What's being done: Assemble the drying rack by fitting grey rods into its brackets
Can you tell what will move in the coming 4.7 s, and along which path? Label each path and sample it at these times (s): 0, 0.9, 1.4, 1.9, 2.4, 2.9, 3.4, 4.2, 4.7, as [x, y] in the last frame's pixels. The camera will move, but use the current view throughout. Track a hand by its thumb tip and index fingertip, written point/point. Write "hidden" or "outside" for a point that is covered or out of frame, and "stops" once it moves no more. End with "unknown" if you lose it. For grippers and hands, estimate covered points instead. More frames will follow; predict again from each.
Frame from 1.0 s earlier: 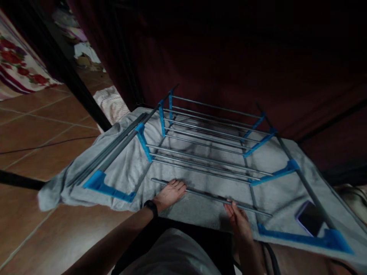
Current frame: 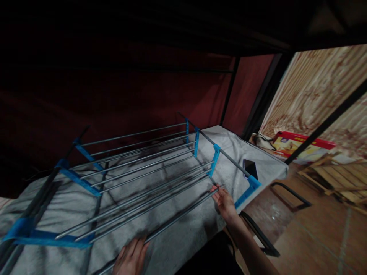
grey metal rod: [172, 219] [175, 215] [174, 212] [170, 224] [168, 230] [173, 226] stops
right hand: [219, 187]/[219, 188] [214, 179]/[214, 180] [211, 174]/[209, 172] [207, 188]/[208, 189] [203, 203]/[202, 202] stops

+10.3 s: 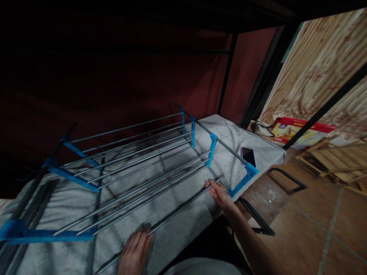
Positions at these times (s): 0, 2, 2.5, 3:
right hand: [212, 182]/[213, 183] [207, 186]/[207, 187] stops

